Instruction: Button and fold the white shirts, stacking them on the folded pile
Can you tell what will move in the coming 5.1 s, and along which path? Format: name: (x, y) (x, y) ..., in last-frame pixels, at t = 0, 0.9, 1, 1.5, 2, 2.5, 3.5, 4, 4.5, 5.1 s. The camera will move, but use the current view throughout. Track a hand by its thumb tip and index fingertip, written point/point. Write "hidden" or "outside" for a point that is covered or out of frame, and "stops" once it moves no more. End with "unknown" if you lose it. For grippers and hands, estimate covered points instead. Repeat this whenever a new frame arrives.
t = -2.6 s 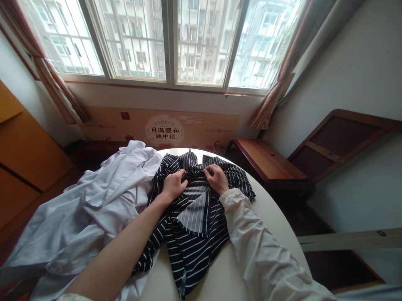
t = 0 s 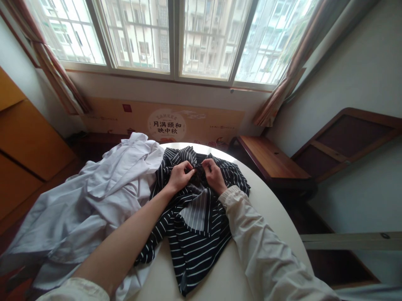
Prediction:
left hand: (195, 169)/(192, 172) (194, 171)/(192, 173) (194, 171)/(192, 173) (193, 168)/(189, 174) (186, 170)/(186, 170) (190, 171)/(187, 174) (188, 168)/(185, 166) (189, 163)/(183, 169) (190, 165)/(186, 169) (194, 169)/(193, 170)
right hand: (203, 164)/(202, 164) (201, 166)/(200, 169) (200, 166)/(200, 169) (209, 167)/(211, 157) (203, 168)/(208, 172) (210, 167)/(207, 165) (204, 175)/(205, 173) (205, 178)/(200, 168) (198, 172)/(198, 169) (199, 168)/(198, 169)

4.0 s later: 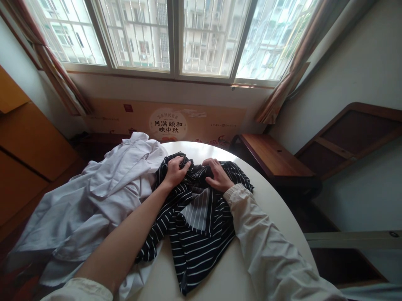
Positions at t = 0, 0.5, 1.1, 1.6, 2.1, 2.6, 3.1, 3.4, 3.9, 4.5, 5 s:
left hand: (190, 162)/(184, 168) (192, 163)/(187, 168) (196, 168)/(194, 169) (197, 168)/(194, 172) (197, 168)/(194, 172) (197, 168)/(196, 172) (197, 168)/(196, 171) (196, 167)/(195, 170) (196, 167)/(194, 170) (198, 170)/(196, 169) (197, 170)/(197, 168)
right hand: (206, 177)/(202, 167) (199, 170)/(200, 168) stops

